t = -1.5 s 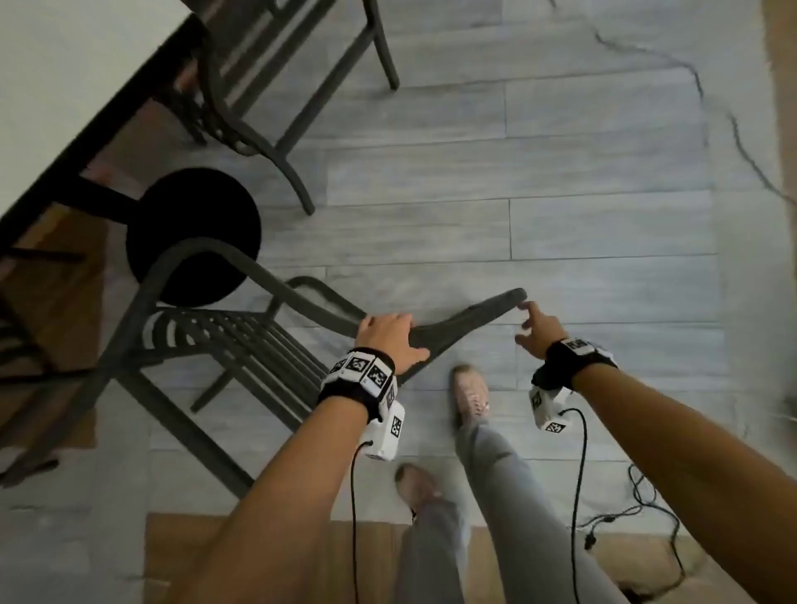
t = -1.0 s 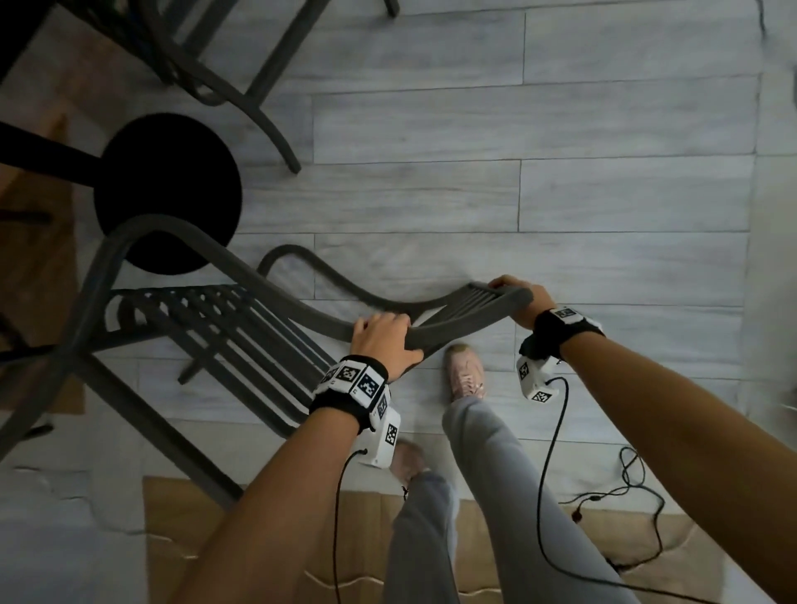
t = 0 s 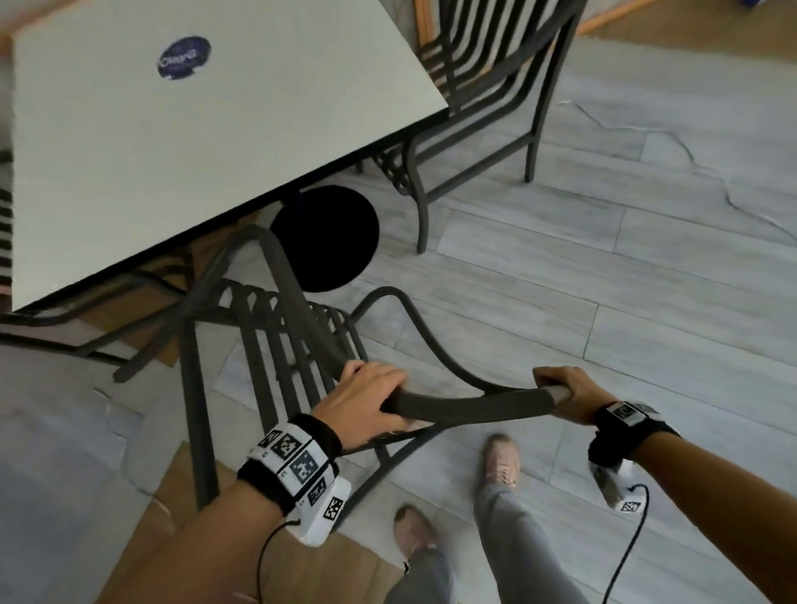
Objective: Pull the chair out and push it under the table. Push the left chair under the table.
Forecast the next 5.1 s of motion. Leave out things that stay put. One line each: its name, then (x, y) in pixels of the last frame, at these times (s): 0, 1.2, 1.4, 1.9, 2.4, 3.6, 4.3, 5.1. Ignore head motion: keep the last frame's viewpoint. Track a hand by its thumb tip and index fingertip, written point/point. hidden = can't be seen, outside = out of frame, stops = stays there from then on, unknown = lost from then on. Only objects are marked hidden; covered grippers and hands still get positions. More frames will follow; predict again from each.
dark slatted metal armchair: (318, 367) (329, 377) (317, 382) (314, 399) (324, 384) (305, 336) (300, 295) (295, 327)
left hand: (416, 412)/(401, 403) (150, 569)/(151, 547) outside/(111, 570) outside outside/(184, 578) (173, 494)/(183, 486) (165, 415)/(176, 412) outside/(7, 473)
right hand: (538, 406)/(554, 396) (383, 465)/(348, 456) (315, 490)/(290, 483) (274, 542)/(263, 536) (297, 534)/(283, 536) (325, 418)/(314, 403) (313, 339)/(320, 336) (69, 438)/(80, 435)

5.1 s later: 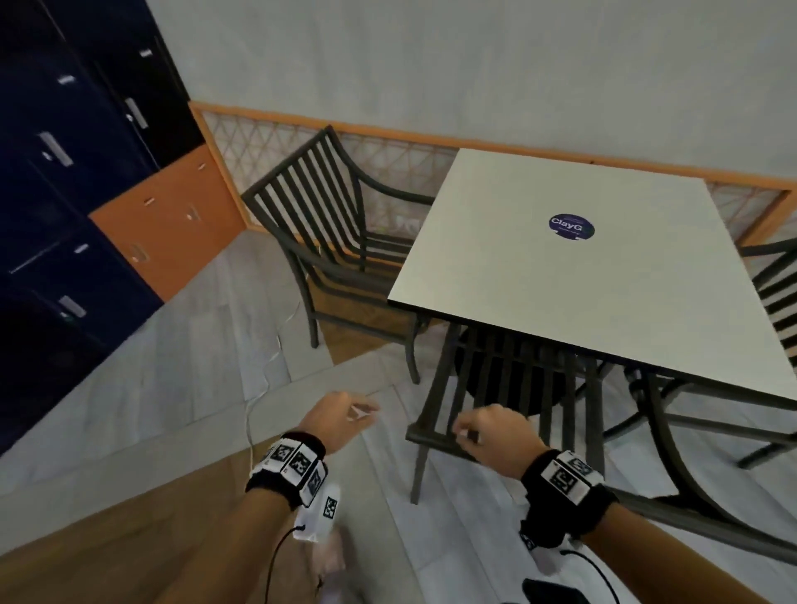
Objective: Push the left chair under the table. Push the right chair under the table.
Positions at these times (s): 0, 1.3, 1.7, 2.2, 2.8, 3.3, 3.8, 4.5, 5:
dark slatted metal armchair: (349, 249) (336, 216) (344, 215) (354, 223) (359, 225) (357, 225) (362, 240) stops
left hand: (374, 418)/(381, 413) (266, 220)/(259, 213) (283, 216)/(274, 203) (290, 225)/(281, 213) (298, 225)/(290, 214) (298, 227)/(292, 220) (345, 282)/(352, 279) (567, 333)/(577, 332) outside
right hand: (460, 435)/(456, 435) (361, 279)/(360, 271) (376, 275)/(372, 265) (387, 284)/(382, 273) (393, 283)/(391, 274) (378, 282)/(381, 272) (352, 313)/(361, 306) (624, 379)/(637, 360) outside

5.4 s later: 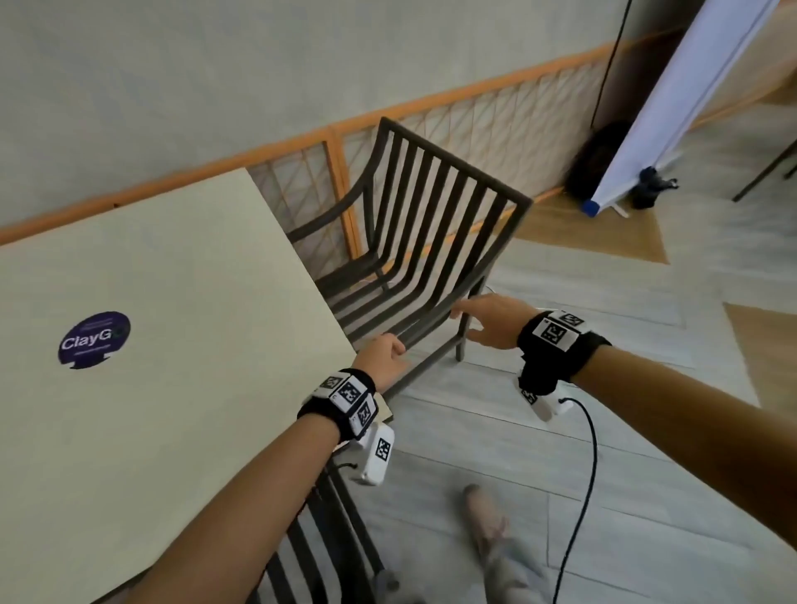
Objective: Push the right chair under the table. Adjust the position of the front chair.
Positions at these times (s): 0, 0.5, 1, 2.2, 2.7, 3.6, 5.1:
dark slatted metal armchair: (318, 548) (318, 548) (318, 548) (318, 548) (318, 548) (245, 573) (241, 603)
dark slatted metal armchair: (405, 255) (405, 255) (413, 265) (413, 257) (416, 262) (372, 513) (372, 513)
left hand: (405, 361)/(403, 352) (434, 336)/(421, 314) (413, 348)/(418, 326) (392, 359)/(403, 336) (427, 370)/(416, 353) outside outside
right hand: (465, 331)/(454, 314) (476, 293)/(460, 281) (459, 300)/(448, 293) (448, 316)/(439, 305) (444, 346)/(431, 329) outside outside

